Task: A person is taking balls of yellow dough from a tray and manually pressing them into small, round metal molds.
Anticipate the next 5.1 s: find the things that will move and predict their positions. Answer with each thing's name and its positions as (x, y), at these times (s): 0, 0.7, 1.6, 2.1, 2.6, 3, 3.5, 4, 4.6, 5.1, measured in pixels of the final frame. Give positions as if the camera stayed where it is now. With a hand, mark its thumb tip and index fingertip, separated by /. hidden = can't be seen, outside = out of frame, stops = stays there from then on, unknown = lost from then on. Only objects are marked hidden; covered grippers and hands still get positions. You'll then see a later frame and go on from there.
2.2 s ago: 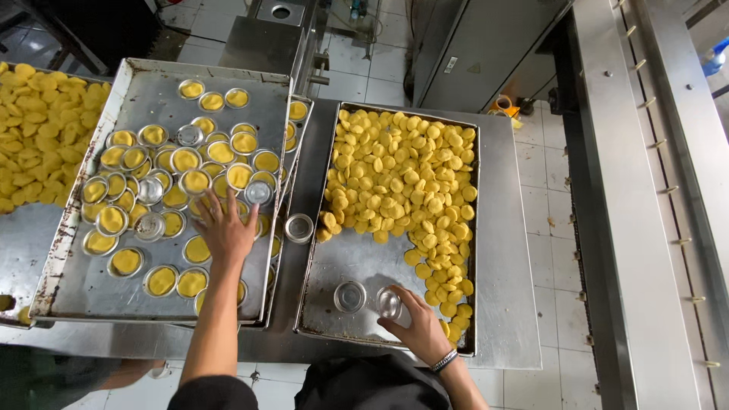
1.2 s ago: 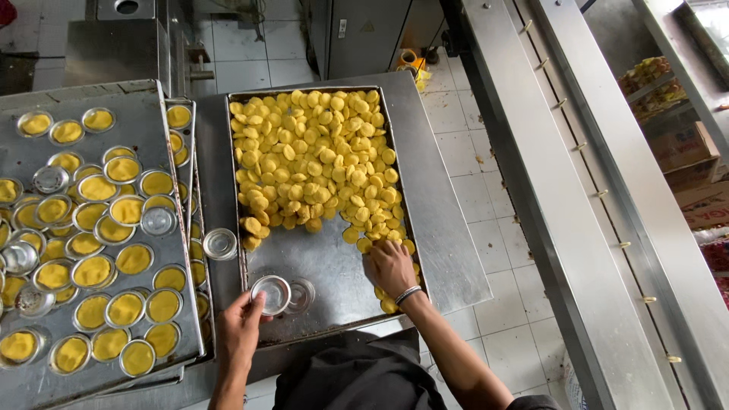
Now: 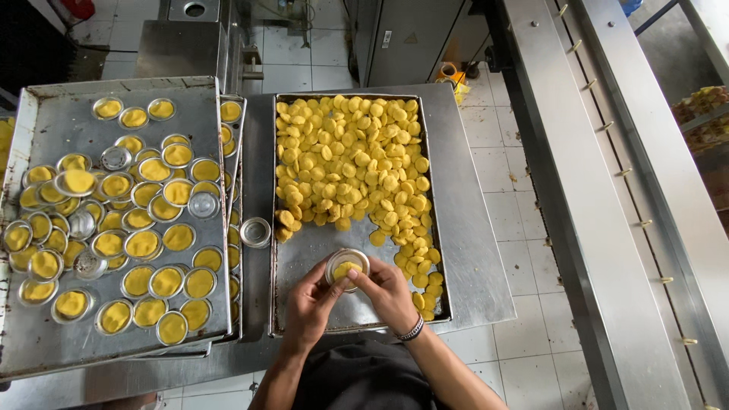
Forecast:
round metal mold: (75, 182) (96, 156) stops
round metal mold: (346, 269) (343, 270) (142, 272) stops
round metal mold: hidden hidden (322, 289) (316, 287) (357, 293) (353, 295) (288, 276) (170, 280) stops
round metal mold: hidden hidden hidden hidden hidden (318, 290) (318, 290) (323, 288) (327, 284) (363, 290)
yellow dough piece: (77, 180) (111, 162) (111, 162) (111, 162) hidden hidden hidden hidden hidden hidden
yellow dough piece: (345, 271) (343, 270) (142, 272) stops
yellow dough piece: hidden hidden hidden (386, 288) (357, 295) (353, 295) (288, 276) (170, 280) stops
yellow dough piece: hidden hidden hidden hidden hidden hidden hidden hidden (385, 292) (363, 290)
left hand: (347, 280)/(347, 256) (345, 274)/(348, 268) (322, 309)/(315, 273) (328, 304)/(308, 272) (367, 314)/(348, 276) (358, 309)/(355, 280) (278, 282)/(278, 267) (316, 305)/(313, 266) (334, 302)/(320, 269) (370, 313)/(359, 268)
right hand: (348, 271)/(343, 268) (343, 268)/(338, 275) (403, 298)/(406, 287) (381, 297)/(396, 286) (356, 297)/(353, 294) (361, 296)/(366, 309) (363, 294)/(348, 299) (414, 299)/(414, 292) (382, 303)/(394, 288) (363, 297)/(363, 288)

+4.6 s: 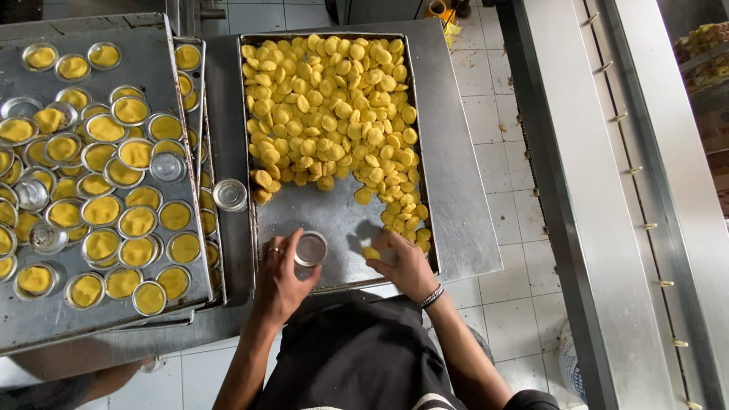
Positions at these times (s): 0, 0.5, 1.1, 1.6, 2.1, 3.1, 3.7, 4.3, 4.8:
round metal mold: (309, 248) (345, 254) (339, 268) (181, 231) (181, 220) stops
round metal mold: hidden (301, 253) (301, 253) (301, 253) (304, 251) (326, 269) (264, 277) (156, 244) outside
yellow dough piece: (371, 253) (346, 254) (340, 268) (182, 231) (181, 220) stops
yellow dough piece: hidden hidden hidden hidden hidden (311, 285) (239, 288) (116, 241) outside
left hand: (318, 266)/(300, 233) (353, 278)/(339, 233) (345, 270)/(338, 245) (185, 249)/(145, 240) (315, 267)/(292, 239) (335, 269)/(328, 236) (275, 273)/(273, 257) (308, 270)/(292, 231) (314, 272)/(295, 241)
right hand: (368, 264)/(380, 249) (345, 262)/(345, 253) (339, 252)/(339, 254) (403, 237)/(402, 230) (401, 259)/(402, 250) (332, 249)/(347, 262) (330, 265)/(326, 272) (415, 233)/(417, 221) (397, 235)/(411, 229)

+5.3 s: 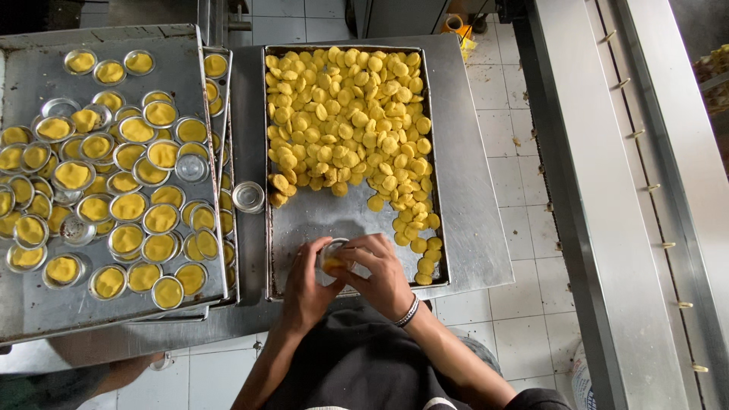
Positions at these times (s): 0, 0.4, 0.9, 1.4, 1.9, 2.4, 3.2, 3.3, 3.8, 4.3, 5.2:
round metal mold: (333, 257) (350, 259) (335, 269) (143, 258) (149, 261) stops
round metal mold: hidden (315, 254) (315, 254) (315, 254) (316, 257) (326, 260) (351, 254) (348, 255) (126, 233) (137, 234) (137, 234)
round metal mold: hidden hidden hidden hidden hidden hidden hidden hidden (317, 257) (315, 257) (349, 262)
yellow dough piece: (334, 264) (348, 259) (334, 270) (143, 258) (149, 261) stops
yellow dough piece: hidden hidden hidden hidden (414, 226) (354, 262) (351, 253) (348, 254) (244, 245) (137, 234) (137, 234)
left hand: (348, 274)/(331, 237) (349, 276)/(321, 225) (329, 264)/(335, 248) (181, 257)/(160, 248) (326, 280)/(310, 244) (336, 275)/(318, 242) (337, 251)/(342, 237) (352, 264)/(346, 238) (184, 266)/(148, 256) (320, 277)/(307, 246) (354, 281)/(342, 244)
right hand: (331, 270)/(334, 255) (346, 256)/(351, 250) (334, 266)/(333, 257) (424, 222)/(421, 217) (415, 224)/(422, 223) (353, 257)/(355, 252) (348, 255)/(347, 239) (347, 251)/(344, 240) (424, 231)/(425, 222) (412, 235)/(418, 232) (351, 261)/(363, 242)

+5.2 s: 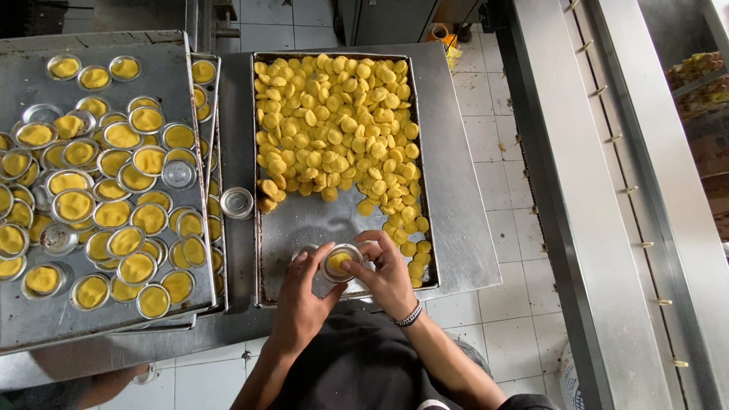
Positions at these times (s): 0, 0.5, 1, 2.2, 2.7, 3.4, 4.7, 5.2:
round metal mold: (341, 263) (349, 267) (117, 263) (77, 188) stops
round metal mold: hidden (308, 258) (308, 258) (329, 262) (344, 259) (164, 261) (72, 267) (72, 267)
round metal mold: hidden hidden hidden hidden hidden (308, 259) (323, 257) (345, 259)
yellow dough piece: (339, 263) (348, 268) (117, 264) hidden hidden hidden hidden hidden
yellow dough piece: hidden hidden hidden (335, 263) (344, 258) (164, 260) (72, 267) (72, 267)
left hand: (346, 284)/(333, 247) (350, 274)/(341, 251) (125, 272)/(104, 281) (337, 280)/(321, 239) (344, 263)/(339, 247) (156, 268)/(135, 259) (342, 275)/(320, 236) (355, 285)/(337, 234)
right hand: (342, 263)/(355, 244) (345, 255)/(352, 238) (402, 236)/(399, 229) (333, 272)/(335, 257) (346, 260)/(351, 267) (371, 247)/(367, 246) (329, 262)/(322, 260) (343, 259)/(359, 265)

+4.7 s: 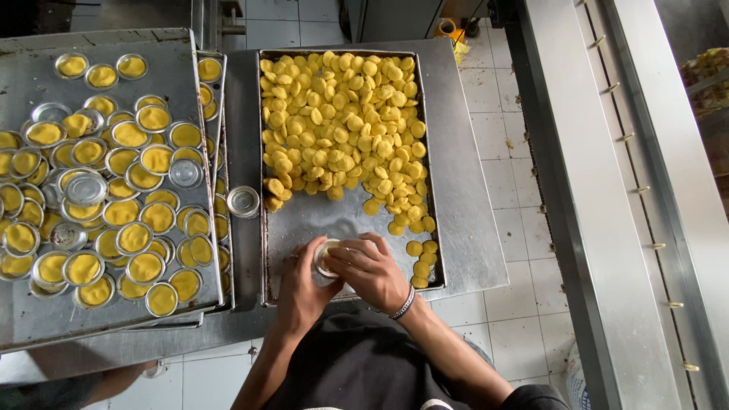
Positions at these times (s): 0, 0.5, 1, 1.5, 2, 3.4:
round metal mold: (328, 260) (351, 262) (335, 271) (108, 275) (106, 280) (106, 280)
yellow dough piece: hidden (352, 266) (335, 273) (108, 274) (106, 280) (106, 280)
left hand: (347, 277)/(325, 238) (359, 289)/(342, 237) (325, 266)/(328, 247) (129, 286)/(90, 279) (316, 278)/(301, 244) (322, 255)/(307, 235)
right hand: (334, 265)/(327, 262) (349, 262)/(364, 268) (338, 268)/(344, 274) (391, 225)/(384, 220) (365, 218)/(369, 215) (336, 243)/(325, 245)

